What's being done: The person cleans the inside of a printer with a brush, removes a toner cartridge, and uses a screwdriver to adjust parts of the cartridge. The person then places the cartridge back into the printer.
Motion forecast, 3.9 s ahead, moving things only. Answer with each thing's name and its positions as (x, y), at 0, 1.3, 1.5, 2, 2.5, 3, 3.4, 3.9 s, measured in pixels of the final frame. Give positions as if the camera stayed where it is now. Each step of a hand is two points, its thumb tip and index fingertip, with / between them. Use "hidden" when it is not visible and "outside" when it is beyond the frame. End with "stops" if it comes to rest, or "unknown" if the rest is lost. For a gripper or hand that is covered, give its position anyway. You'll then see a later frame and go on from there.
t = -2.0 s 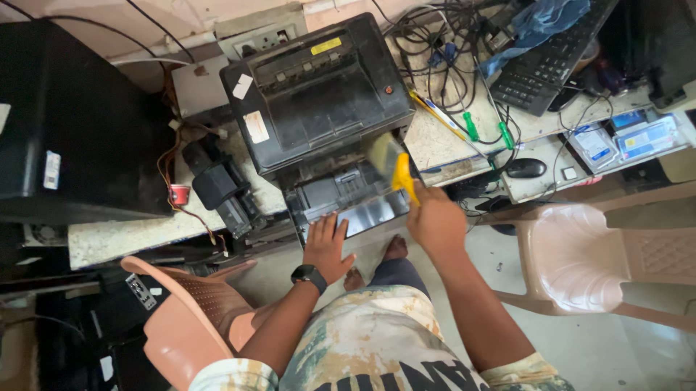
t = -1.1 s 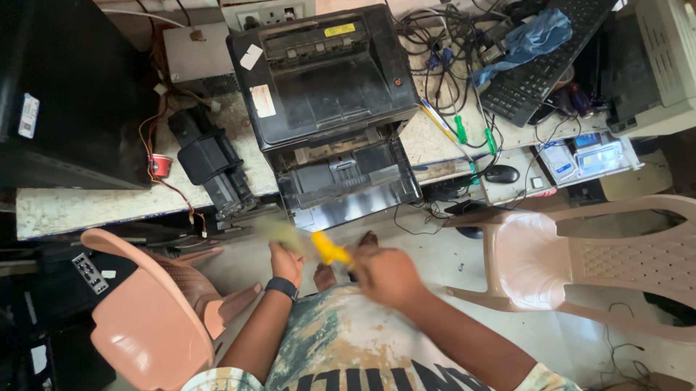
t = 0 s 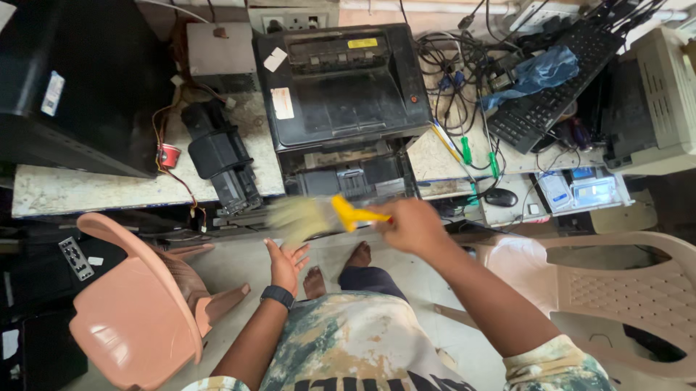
yellow-handled paint brush: (337, 214) (315, 212) (308, 184) (446, 163) (422, 206) (377, 204) (433, 174) (455, 171)
left hand: (266, 240)/(297, 234) (269, 235)/(294, 229) (266, 238)/(295, 230) (277, 232)/(294, 226) (275, 234)/(289, 228) (347, 225)/(330, 200) (368, 221)/(353, 203) (362, 221)/(352, 210)
right hand: (381, 230)/(373, 213) (355, 218)/(347, 203) (332, 210)/(328, 199) (452, 210)/(453, 191) (445, 229)/(440, 219) (418, 243)/(410, 229) (466, 205)/(457, 192) (478, 207)/(471, 194)

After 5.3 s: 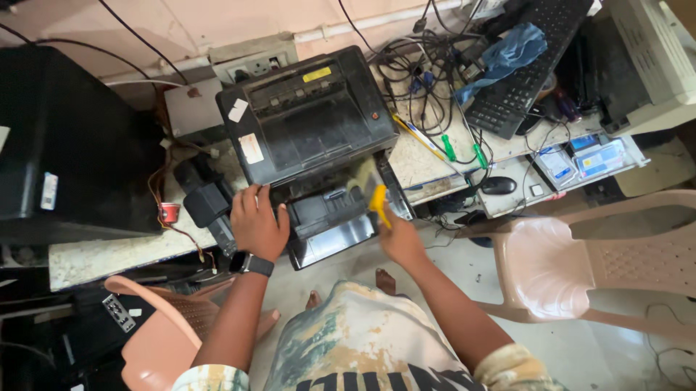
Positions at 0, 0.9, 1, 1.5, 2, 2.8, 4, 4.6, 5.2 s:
yellow-handled paint brush: (376, 197) (368, 187) (340, 208) (369, 185) (371, 192) (331, 217) (340, 213) (363, 183) (315, 208)
left hand: (280, 207)/(267, 187) (287, 211)/(267, 185) (286, 212)/(267, 185) (286, 211)/(266, 184) (310, 220)/(298, 191) (366, 240)/(365, 234) (356, 232)/(357, 220) (275, 210)/(267, 180) (272, 209)/(268, 176)
right hand: (380, 228)/(385, 203) (384, 192)/(376, 190) (364, 210)/(354, 208) (386, 184)/(377, 182) (392, 202)/(382, 191) (323, 274)/(340, 257) (370, 241)/(370, 237) (372, 202)/(372, 187) (337, 226)/(330, 209)

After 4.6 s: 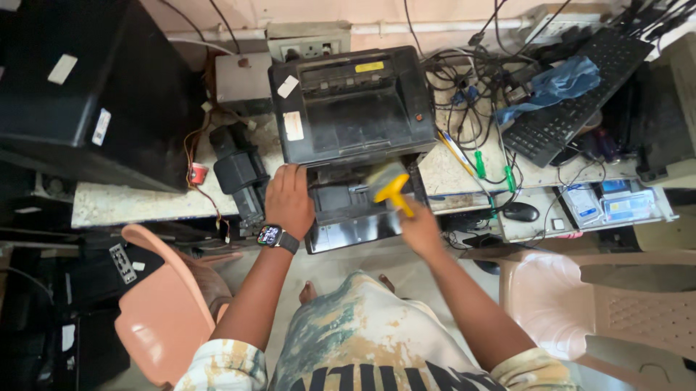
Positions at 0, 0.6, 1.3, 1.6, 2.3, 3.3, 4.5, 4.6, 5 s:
yellow-handled paint brush: (391, 187) (341, 201) (333, 191) (376, 198) (393, 190) (385, 185) (390, 189) stops
right hand: (397, 207)/(400, 192) (360, 224)/(356, 205) (346, 223)/(344, 200) (403, 224)/(396, 207) (397, 217)/(397, 196) (389, 215)/(387, 211) (401, 218)/(402, 202) (401, 212)/(399, 199) (410, 200)/(406, 196)

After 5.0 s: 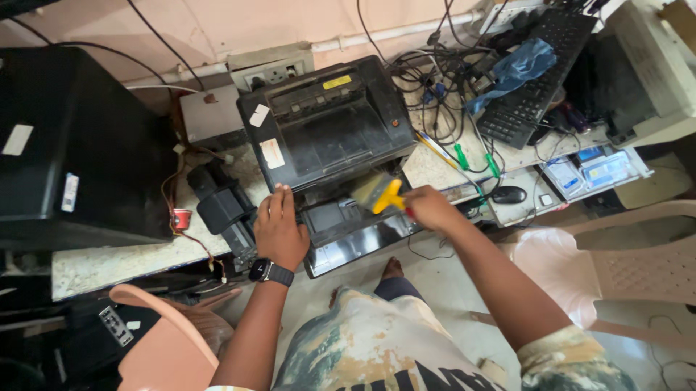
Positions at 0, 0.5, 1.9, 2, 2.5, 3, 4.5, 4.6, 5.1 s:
yellow-handled paint brush: (386, 195) (388, 197) (362, 221) (367, 220) (323, 227) (356, 219) (342, 151) (343, 145) (362, 128)
left hand: (298, 227)/(286, 188) (352, 249)/(344, 231) (371, 255)/(361, 237) (373, 257)/(362, 240) (339, 243)/(338, 245) (365, 243)/(351, 227) (293, 169)/(270, 154) stops
right hand: (407, 201)/(402, 199) (415, 230)/(412, 216) (450, 268)/(444, 259) (449, 268)/(443, 261) (448, 266)/(442, 261) (449, 266)/(443, 262) (359, 169)/(367, 158) (361, 164)/(370, 156) (374, 149)/(381, 144)

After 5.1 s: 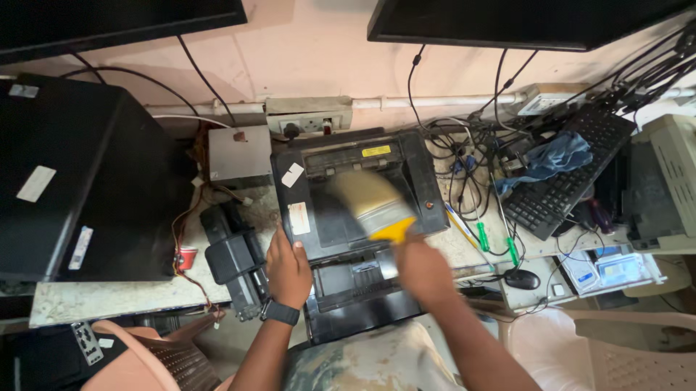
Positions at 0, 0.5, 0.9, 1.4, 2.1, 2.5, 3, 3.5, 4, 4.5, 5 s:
yellow-handled paint brush: (386, 220) (421, 173) (390, 168) (341, 184) (428, 205) (429, 291) (436, 330) (478, 338) (468, 353) (418, 323) (413, 319)
left hand: (298, 244)/(279, 224) (300, 243)/(281, 222) (302, 242)/(281, 220) (302, 243)/(282, 222) (294, 243)/(274, 220) (279, 282)/(280, 276) (347, 340)/(350, 335) (351, 369)/(353, 363) (345, 345)/(350, 343) (345, 348)/(348, 347) (343, 349)/(345, 346)
right hand: (396, 249)/(403, 242) (426, 197)/(436, 199) (417, 188)/(422, 180) (366, 210)/(378, 211) (438, 227)/(450, 225) (451, 325)/(454, 302) (451, 369)/(454, 350) (494, 372)/(495, 354) (483, 364)/(479, 379) (431, 348)/(427, 354) (431, 329)/(422, 333)

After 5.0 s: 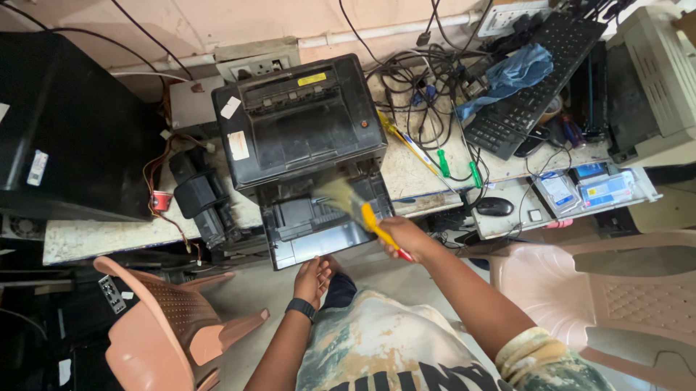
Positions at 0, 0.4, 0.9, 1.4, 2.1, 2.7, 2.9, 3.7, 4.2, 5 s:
yellow-handled paint brush: (365, 215) (368, 231) (364, 207) (369, 189) (373, 205) (379, 244) (387, 249) (426, 133) (392, 113) (392, 113)
black toner cartridge: (200, 197) (200, 197) (200, 197) (200, 197) (200, 197) (200, 197) (200, 197) (200, 197) (197, 191) (207, 225)
left hand: (316, 258)/(319, 258) (314, 258)/(321, 258) (319, 267)/(324, 265) (315, 281)/(321, 279) (321, 282)/(327, 282) (323, 284)/(329, 282) (322, 285)/(328, 283) (290, 287)/(295, 284) (226, 205)/(172, 208) (231, 241)/(167, 248)
right hand: (382, 221)/(376, 227) (387, 241)/(383, 251) (378, 223)/(381, 230) (380, 200)/(382, 206) (384, 219)/(386, 216) (393, 255)/(394, 244) (404, 264)/(405, 251) (417, 157)/(433, 132) (366, 197)/(375, 179) (291, 244)/(289, 234)

